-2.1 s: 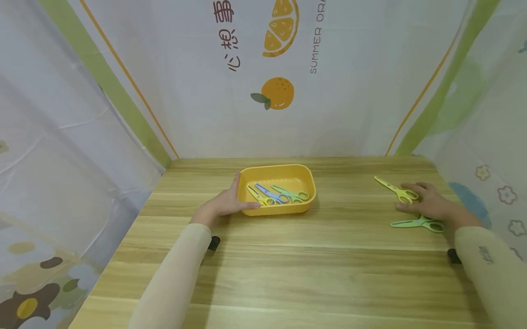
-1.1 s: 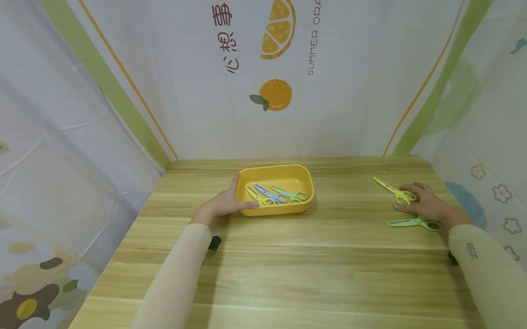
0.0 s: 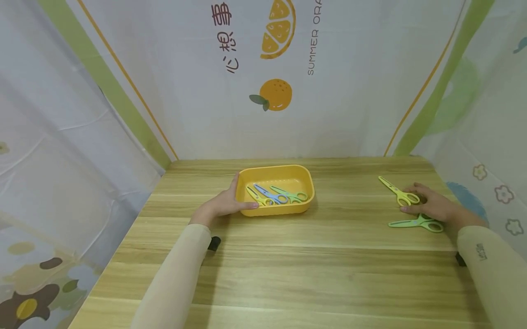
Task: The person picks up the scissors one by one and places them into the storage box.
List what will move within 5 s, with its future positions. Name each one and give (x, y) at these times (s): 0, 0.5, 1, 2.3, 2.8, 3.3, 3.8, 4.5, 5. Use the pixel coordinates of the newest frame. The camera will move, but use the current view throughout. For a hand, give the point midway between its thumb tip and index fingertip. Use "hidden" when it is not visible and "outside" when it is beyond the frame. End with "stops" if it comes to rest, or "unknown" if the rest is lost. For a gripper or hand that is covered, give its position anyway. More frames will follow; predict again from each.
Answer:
yellow scissors: (399, 194) (401, 194) (393, 178) (362, 157) (346, 155) (332, 157) (314, 165) (296, 181) (294, 185)
right hand: (400, 201) (401, 202) (392, 185) (359, 165) (343, 164) (328, 167) (313, 174) (292, 187) (289, 191)

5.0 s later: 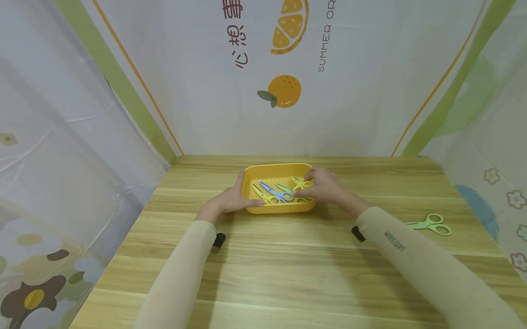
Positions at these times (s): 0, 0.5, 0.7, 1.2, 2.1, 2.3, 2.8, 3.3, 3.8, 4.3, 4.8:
right hand: (295, 189) (291, 194) (291, 197) (290, 191) (293, 181) (293, 180) (296, 178) (304, 178) (308, 177) (321, 166) (351, 164)

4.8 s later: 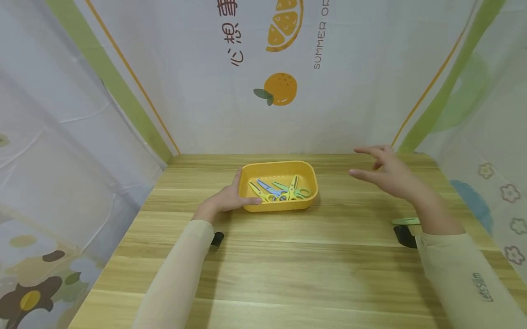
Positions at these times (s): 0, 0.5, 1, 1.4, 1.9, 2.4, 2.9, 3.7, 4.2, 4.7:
light green scissors: (413, 221) (413, 221) (413, 221) (413, 221) (413, 221) (425, 215) (422, 216) (422, 216) (424, 214) (428, 196)
right hand: (347, 161) (390, 171) (416, 195) (416, 209) (423, 217) (425, 220) (424, 221) (423, 223) (426, 223) (428, 202)

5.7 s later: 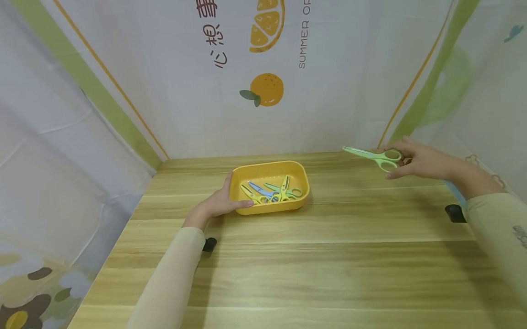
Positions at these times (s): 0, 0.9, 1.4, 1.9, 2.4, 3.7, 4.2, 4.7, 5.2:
light green scissors: (375, 157) (336, 149) (317, 151) (308, 151) (295, 156) (266, 182) (261, 186) stops
right hand: (379, 164) (340, 156) (321, 156) (313, 157) (298, 162) (268, 187) (264, 191) (262, 183) (266, 177)

